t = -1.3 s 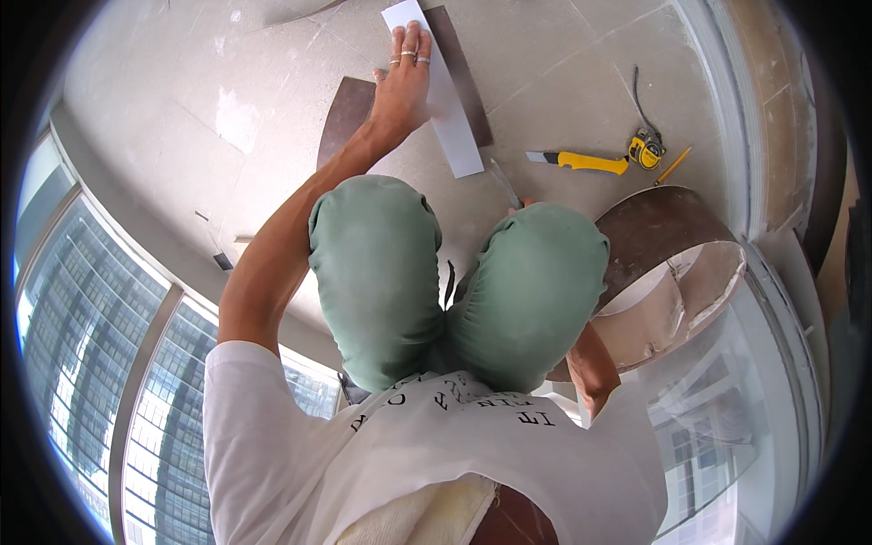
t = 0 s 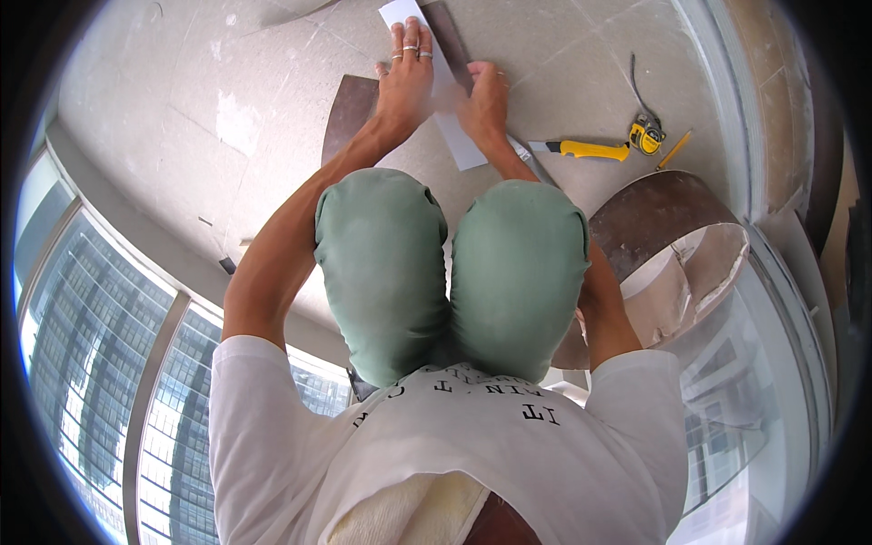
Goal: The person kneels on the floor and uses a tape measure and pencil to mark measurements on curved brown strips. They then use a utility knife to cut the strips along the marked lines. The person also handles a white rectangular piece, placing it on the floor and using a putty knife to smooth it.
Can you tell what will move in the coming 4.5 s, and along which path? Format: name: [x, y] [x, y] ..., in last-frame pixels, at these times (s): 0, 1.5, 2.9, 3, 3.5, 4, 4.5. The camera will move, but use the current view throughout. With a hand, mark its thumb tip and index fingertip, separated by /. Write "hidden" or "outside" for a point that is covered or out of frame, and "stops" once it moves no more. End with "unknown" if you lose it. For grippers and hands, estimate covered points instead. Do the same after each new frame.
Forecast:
white rectangular strip: [436, 89] [446, 95] [442, 84] [454, 102] [436, 75] stops
dark brown laminate strip: [455, 61] [473, 52] [444, 55] stops
gray metal scoring knife: [531, 161] [531, 161] [514, 56] [516, 64] [522, 107] [499, 88] [442, 29]
left hand: [436, 99]/[423, 27] [447, 97]/[427, 21] [435, 99]/[418, 20] [435, 94]/[412, 12] [439, 96]/[420, 18] [417, 3]/[415, 5] outside
right hand: [446, 88]/[471, 69] [442, 75]/[471, 52] [491, 63]/[508, 51] [501, 68]/[516, 55] [498, 114]/[515, 110] [480, 88]/[496, 81] [439, 60]/[453, 54]

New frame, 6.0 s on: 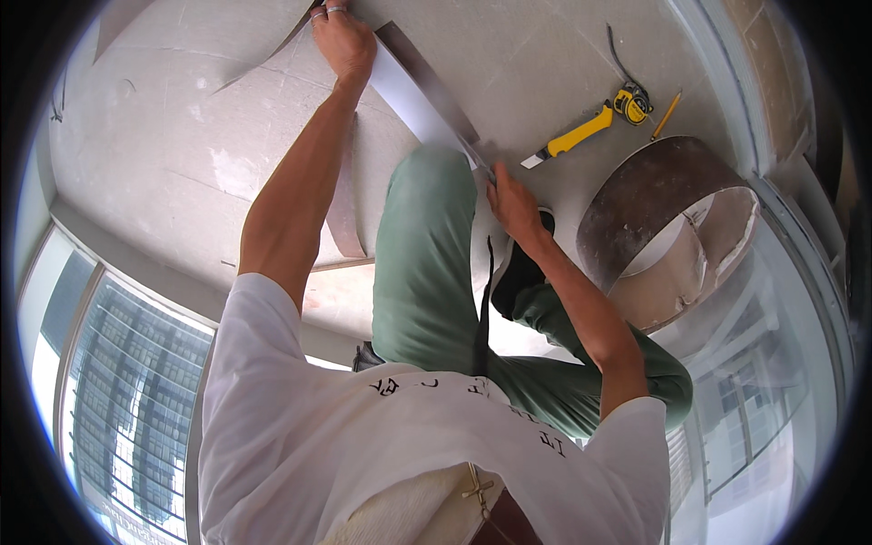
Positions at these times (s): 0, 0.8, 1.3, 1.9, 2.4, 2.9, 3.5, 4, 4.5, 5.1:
dark brown laminate strip: [429, 82] [429, 82] [429, 82] [429, 82] [429, 82] [415, 67] [424, 82] [418, 75] [421, 73] [512, 46]
gray metal scoring knife: [485, 168] [412, 69] [425, 80] [494, 180] [521, 182] stops
left hand: [347, 23]/[348, 4] [344, 16]/[348, 2] [342, 13]/[347, 1] [340, 15]/[345, 2] [339, 16]/[344, 6] [344, 19]/[349, 3] [343, 19]/[349, 4] [341, 9]/outside outside [451, 32]/[445, 11]
right hand: [488, 185]/[495, 163] [411, 79]/[425, 72] [421, 89]/[430, 83] [499, 202]/[505, 188] [438, 125]/[463, 87] [405, 103]/[437, 82] [399, 111]/[414, 96] [435, 97]/[441, 90] [435, 86]/[437, 81] [538, 71]/[540, 64]

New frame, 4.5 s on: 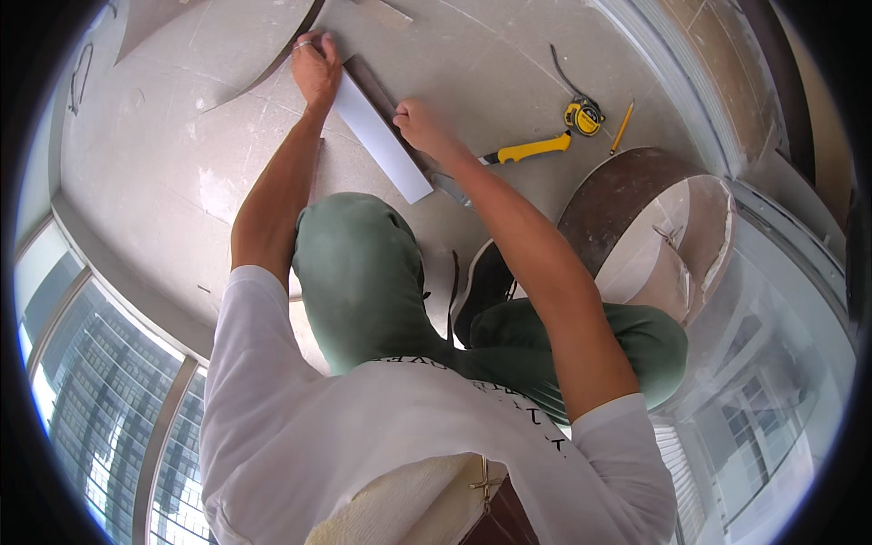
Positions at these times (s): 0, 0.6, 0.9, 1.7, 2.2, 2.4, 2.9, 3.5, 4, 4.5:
dark brown laminate strip: [384, 109] [452, 61] [466, 82] [432, 125] [417, 115] [440, 121] [451, 132] [446, 137] [443, 137] [432, 112]
yellow utility knife: [529, 149] [529, 149] [529, 149] [529, 149] [527, 133] [526, 116] [492, 150] [478, 163] [479, 172] [446, 198]
left hand: [328, 36]/[318, 34] [388, 49]/[391, 38] [438, 79]/[431, 68] [422, 120]/[412, 113] [403, 127]/[403, 105] [429, 135]/[433, 113] [422, 137]/[431, 126] [420, 144]/[426, 132] [408, 133]/[411, 127] [393, 114]/[386, 97]
right hand: [395, 119]/[398, 115] [469, 77]/[474, 75] [481, 112]/[493, 113] [453, 151]/[448, 143] [534, 146]/[540, 127] [514, 114]/[518, 106] [469, 136]/[480, 130] [464, 144]/[463, 132] [473, 143]/[479, 139] [451, 163]/[472, 150]

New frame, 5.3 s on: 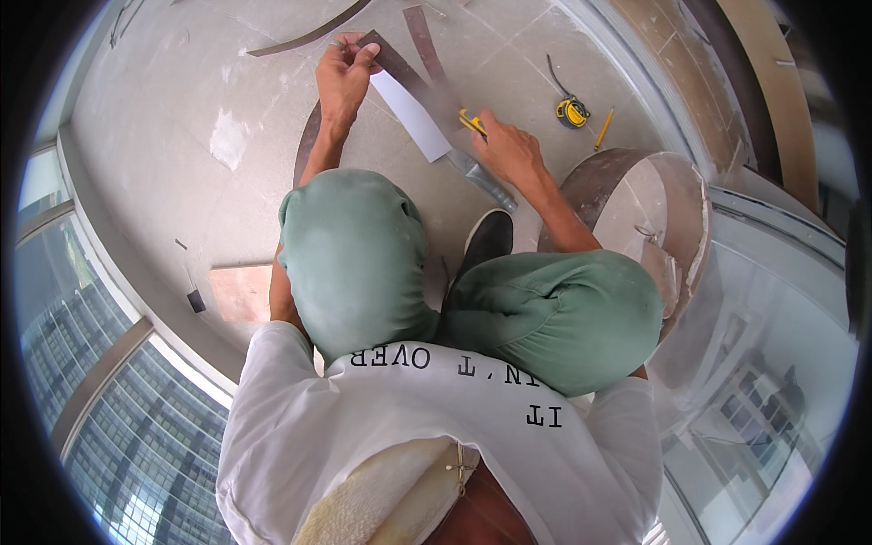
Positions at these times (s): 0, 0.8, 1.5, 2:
dark brown laminate strip: [413, 82] [417, 25] stops
yellow utility knife: [474, 127] [516, 129] stops
wide curved brown strip: [307, 143] [307, 143] [314, 131] [341, 78]
left hand: [376, 45]/[372, 40] [336, 17]/[323, 13] [308, 129]/[318, 115] [327, 73]/[332, 56]
right hand: [474, 135]/[485, 126] [522, 146]/[531, 141] [439, 148]/[448, 121] [453, 39]/[460, 23]

